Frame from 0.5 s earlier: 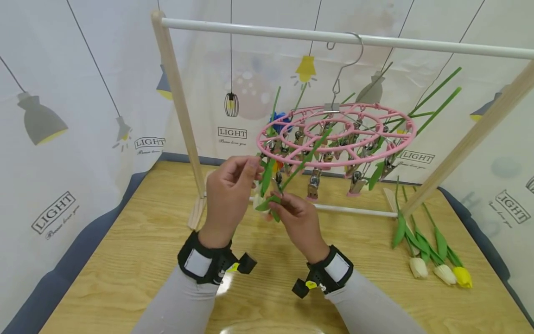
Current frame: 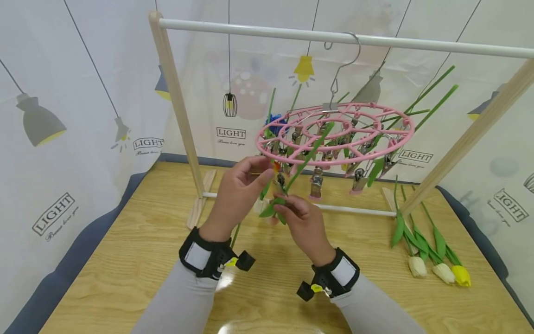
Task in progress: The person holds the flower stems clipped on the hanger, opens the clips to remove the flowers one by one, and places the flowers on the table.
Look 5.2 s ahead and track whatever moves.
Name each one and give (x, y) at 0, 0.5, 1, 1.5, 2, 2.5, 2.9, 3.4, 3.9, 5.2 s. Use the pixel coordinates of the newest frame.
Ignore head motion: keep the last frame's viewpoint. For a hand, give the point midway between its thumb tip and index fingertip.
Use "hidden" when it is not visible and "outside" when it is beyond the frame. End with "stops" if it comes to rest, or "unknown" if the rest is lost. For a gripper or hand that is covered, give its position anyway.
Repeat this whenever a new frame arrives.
pale pink tulip: (288, 187) (292, 189) (294, 190) (295, 190) (295, 191) (299, 194) (314, 200) (336, 209) (407, 204) (465, 230)
left hand: (273, 167) (287, 179) (289, 184) (288, 185) (286, 187) (285, 186) (290, 182) (292, 182) (292, 184) (293, 187)
right hand: (275, 199) (279, 202) (280, 203) (281, 204) (281, 205) (285, 209) (297, 217) (315, 225) (381, 218) (461, 226)

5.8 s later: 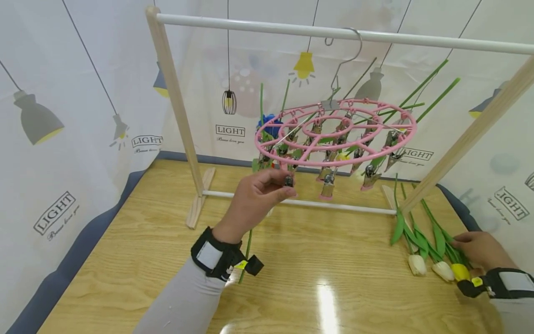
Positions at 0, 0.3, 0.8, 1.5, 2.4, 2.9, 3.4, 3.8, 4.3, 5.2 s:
blue rose: (258, 164) (258, 164) (258, 164) (258, 164) (258, 164) (258, 164) (298, 207) (303, 209) (302, 211) (306, 218)
left hand: (293, 187) (295, 187) (302, 189) (318, 196) (349, 206) (321, 201) (282, 180) (284, 181) (284, 187) (286, 201)
right hand: (446, 237) (445, 237) (446, 233) (411, 222) (387, 228) (380, 228) (379, 228) (379, 228) (379, 217) (312, 197)

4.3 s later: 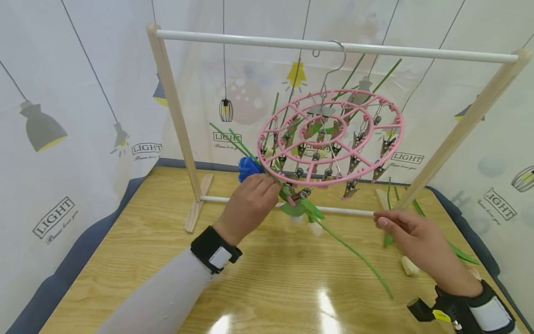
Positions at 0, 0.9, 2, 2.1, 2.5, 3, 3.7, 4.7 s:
blue rose: (294, 206) (299, 211) (297, 213) (298, 213) (307, 211) (316, 206) (322, 206) (321, 208)
left hand: (278, 188) (281, 201) (279, 208) (279, 208) (283, 210) (287, 215) (301, 204) (307, 195)
right hand: (371, 216) (305, 196) (304, 195) (308, 200) (300, 222) (288, 211) (292, 213) (291, 214)

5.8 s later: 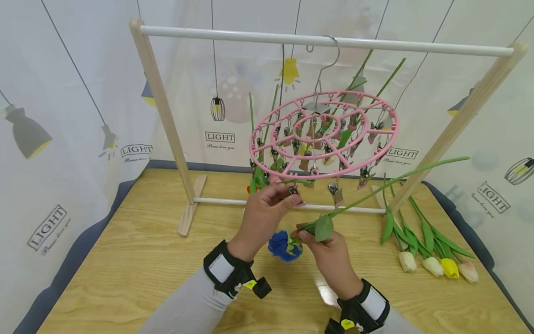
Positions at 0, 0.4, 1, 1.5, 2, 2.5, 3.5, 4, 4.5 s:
blue rose: (329, 219) (362, 221) (392, 212) (391, 226) (389, 227) (386, 228) (389, 236) stops
left hand: (297, 193) (296, 193) (295, 192) (296, 193) (296, 193) (298, 193) (284, 203) (258, 182) (281, 198)
right hand: (299, 227) (331, 229) (377, 225) (385, 231) (386, 235) (384, 237) (353, 219) (288, 214) (270, 204)

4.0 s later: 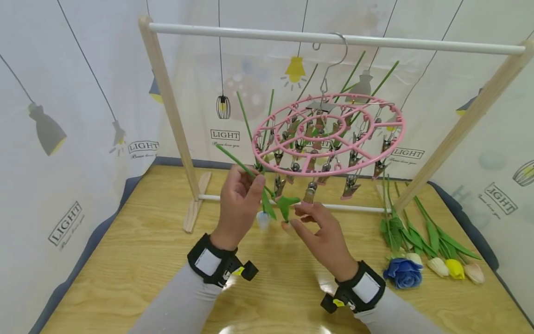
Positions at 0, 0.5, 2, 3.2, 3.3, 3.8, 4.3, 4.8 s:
cream-peach tulip: (282, 202) hidden (297, 197) (307, 202) (307, 202) (306, 201) (307, 203) (310, 198)
left hand: (263, 179) (286, 195) (273, 181) (297, 192) (297, 192) (295, 197) stops
right hand: (293, 213) (275, 202) (279, 206) (290, 216) stops

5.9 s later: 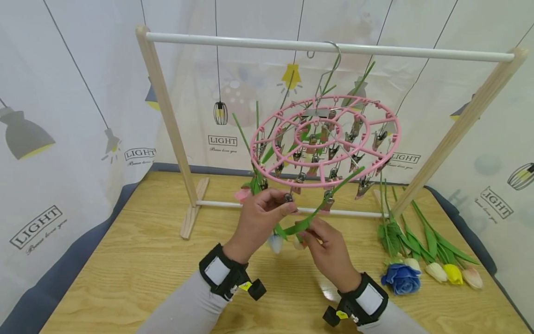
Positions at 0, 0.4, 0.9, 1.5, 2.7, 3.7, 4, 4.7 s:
cream-peach tulip: (316, 212) (333, 211) (375, 217) (398, 202) (369, 236) (374, 227) stops
left hand: (292, 201) (292, 199) (291, 199) (291, 199) (295, 201) (302, 206) (306, 212) (271, 200)
right hand: (298, 226) (309, 222) (344, 227) (381, 214) (365, 231) (345, 227) (329, 232) (323, 237)

